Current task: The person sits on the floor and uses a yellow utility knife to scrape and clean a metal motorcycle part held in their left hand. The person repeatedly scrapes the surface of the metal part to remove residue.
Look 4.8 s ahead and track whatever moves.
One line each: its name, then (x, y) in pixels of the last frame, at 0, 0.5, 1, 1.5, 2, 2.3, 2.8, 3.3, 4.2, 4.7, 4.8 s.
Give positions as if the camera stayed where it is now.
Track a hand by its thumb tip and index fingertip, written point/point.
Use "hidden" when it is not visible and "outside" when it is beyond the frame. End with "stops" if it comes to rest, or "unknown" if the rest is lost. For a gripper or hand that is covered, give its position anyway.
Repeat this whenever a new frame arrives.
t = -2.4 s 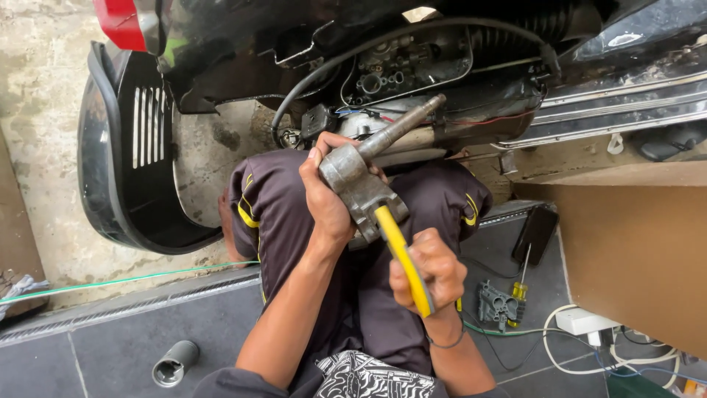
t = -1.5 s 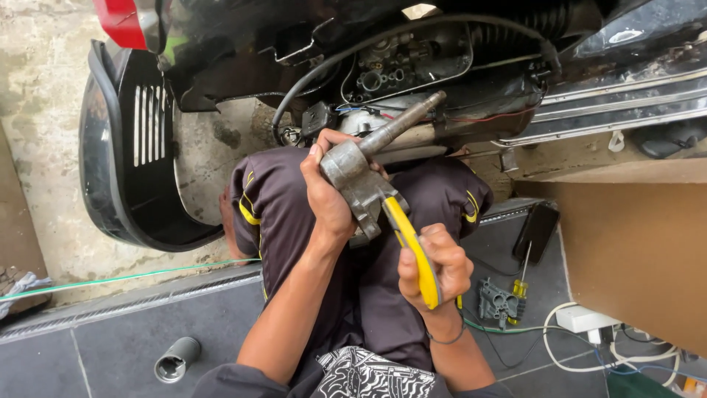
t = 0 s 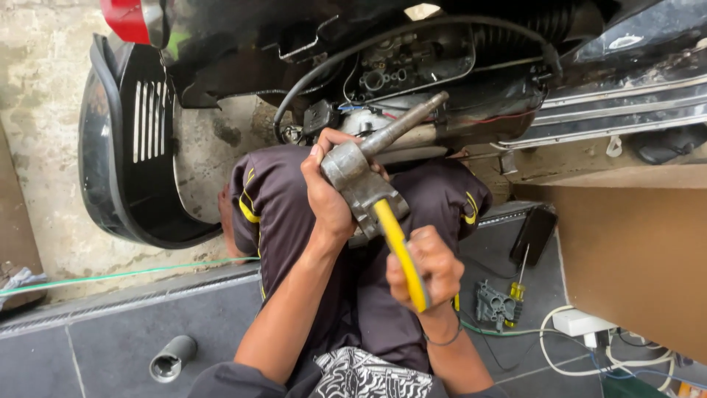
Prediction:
grey metal forked motorcycle part with shaft: (359, 178) (359, 180) (375, 190) (374, 198) stops
yellow utility knife: (402, 253) (428, 240) (457, 230) (451, 210) (451, 216) (455, 213) (450, 217) (445, 218) (442, 211) (446, 206) (444, 213)
left hand: (316, 145)/(360, 142) (324, 138)/(368, 145) (356, 145)/(391, 162) (354, 152)/(382, 164) (351, 157)/(385, 172) stops
right hand: (391, 261)/(402, 254) (423, 244)/(434, 244) (463, 222)/(458, 220) (450, 206)/(436, 197) (447, 212)/(438, 212) (461, 202)/(440, 207) (453, 206)/(434, 215) (442, 202)/(426, 213) (441, 203)/(429, 203) (451, 194)/(436, 196) (440, 199)/(426, 205)

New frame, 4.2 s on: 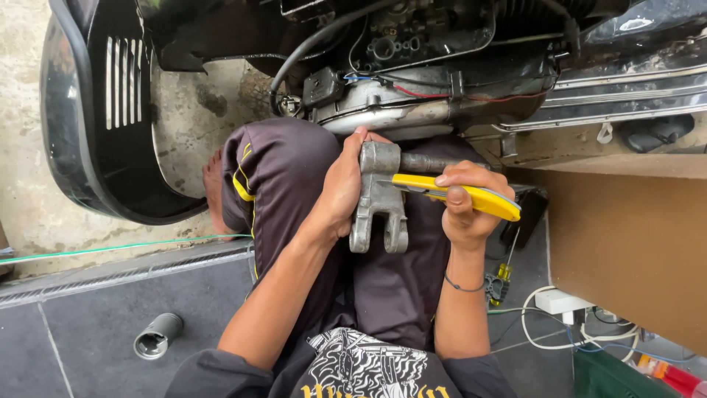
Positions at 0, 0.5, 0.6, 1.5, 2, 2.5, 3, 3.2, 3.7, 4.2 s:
yellow utility knife: (455, 192) (459, 187) (457, 195) (472, 191) (476, 190) (473, 188) (469, 190) (464, 196) (459, 198) (457, 198)
right hand: (456, 184)/(440, 184) (468, 175)/(447, 176) (455, 180)/(437, 185) (488, 173)/(464, 183) (498, 176)/(470, 184) (492, 177)/(464, 183) (478, 180)/(454, 183) (468, 182)/(445, 191) (461, 186)/(442, 190) (457, 183)/(438, 190)

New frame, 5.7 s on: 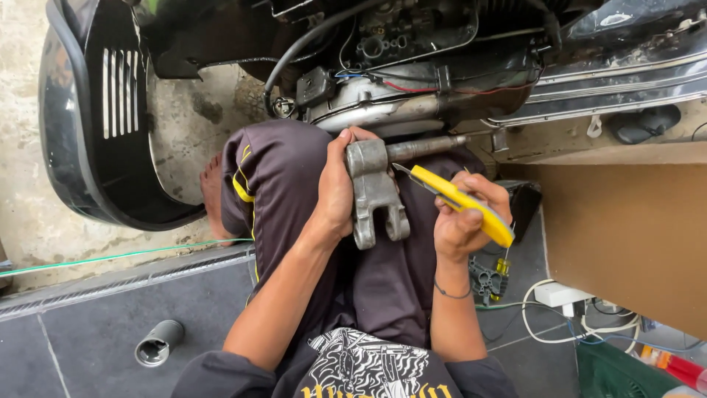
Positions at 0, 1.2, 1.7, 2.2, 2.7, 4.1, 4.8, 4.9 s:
grey metal forked motorcycle part with shaft: (372, 177) (358, 164) stops
yellow utility knife: (460, 201) (412, 238) (416, 233) (415, 230) (421, 227) (423, 228) (418, 229) (427, 223)
left hand: (347, 129)/(383, 144) (309, 131)/(349, 124) (320, 126)/(356, 124) stops
right hand: (480, 213)/(467, 182) (393, 236)/(411, 227) (399, 227)/(413, 220) (398, 224)/(411, 222) (407, 215)/(418, 217) (412, 213)/(419, 218) (404, 216)/(416, 220) (417, 210)/(428, 215)

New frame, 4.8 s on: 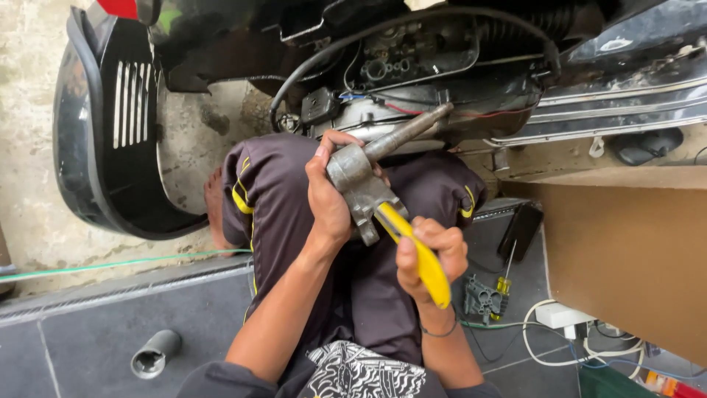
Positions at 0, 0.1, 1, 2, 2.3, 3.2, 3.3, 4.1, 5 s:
grey metal forked motorcycle part with shaft: (362, 180) (361, 181) (362, 181) (354, 197) (359, 221) (366, 178) (366, 171) (359, 147) (356, 148)
yellow utility knife: (415, 249) (425, 243) (415, 250) (448, 235) (456, 231) (451, 245) (433, 252) (400, 227) (415, 218)
left hand: (321, 147)/(360, 146) (322, 146)/(359, 144) (321, 147)/(358, 145) (301, 175)/(336, 158) (305, 209)/(336, 183) (341, 145)/(370, 128) (343, 138)/(369, 121) (328, 112)/(362, 106) (327, 116)/(363, 123)
right hand: (402, 236)/(414, 239) (415, 230)/(426, 235) (402, 236)/(412, 243) (449, 235)/(456, 226) (454, 227)/(461, 208) (446, 230)/(458, 215) (416, 239)/(433, 233) (380, 211)/(394, 214) (401, 200)/(413, 203)

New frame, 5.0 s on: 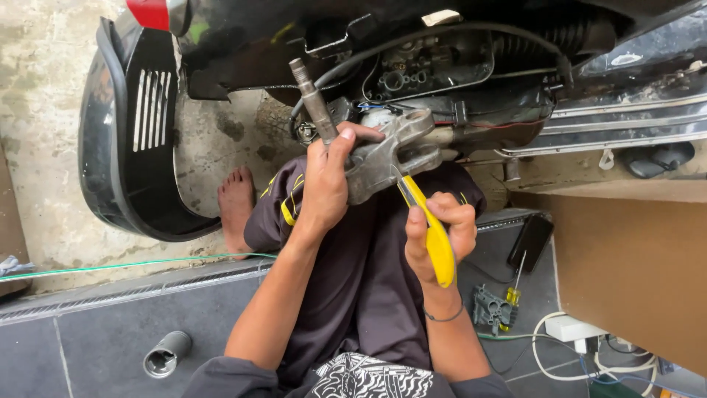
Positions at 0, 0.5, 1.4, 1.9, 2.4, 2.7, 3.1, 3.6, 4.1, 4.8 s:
yellow utility knife: (431, 227) (430, 227) (411, 233) (412, 233) (414, 231) (409, 234) (422, 230) (417, 230) (422, 231) (429, 230)
right hand: (418, 209)/(429, 212) (415, 210)/(429, 216) (389, 218)/(406, 222) (390, 215)/(406, 216) (395, 215)/(411, 216) (385, 220)/(403, 221) (402, 219)/(419, 219) (397, 216)/(415, 220) (406, 213)/(420, 221) (413, 214)/(423, 222)

